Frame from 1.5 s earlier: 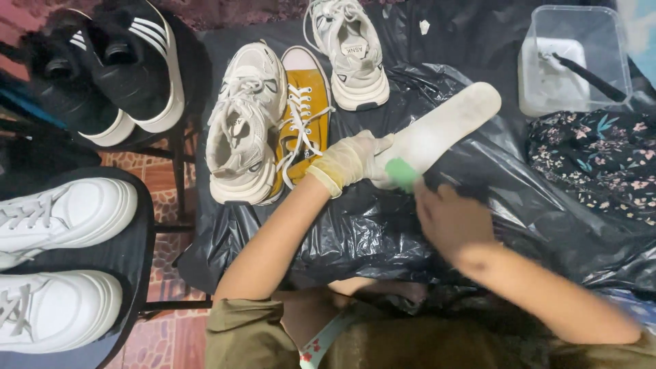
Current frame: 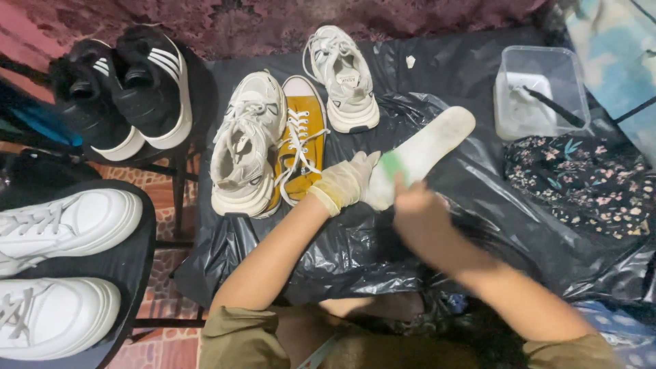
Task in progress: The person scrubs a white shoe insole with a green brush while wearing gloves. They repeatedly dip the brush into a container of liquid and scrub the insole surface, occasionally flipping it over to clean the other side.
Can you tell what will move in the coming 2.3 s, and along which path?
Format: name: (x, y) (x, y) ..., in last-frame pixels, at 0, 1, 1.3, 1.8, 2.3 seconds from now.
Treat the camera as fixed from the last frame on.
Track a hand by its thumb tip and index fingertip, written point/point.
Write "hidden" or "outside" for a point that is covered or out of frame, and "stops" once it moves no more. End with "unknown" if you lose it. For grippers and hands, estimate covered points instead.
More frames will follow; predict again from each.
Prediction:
green scrub brush: (394, 166) (398, 181) (429, 148) (400, 190) (460, 122)
right hand: (410, 191)/(410, 177) (432, 181)/(445, 187) (445, 170)/(452, 169) (424, 202)/(435, 206) (464, 144)/(470, 138)

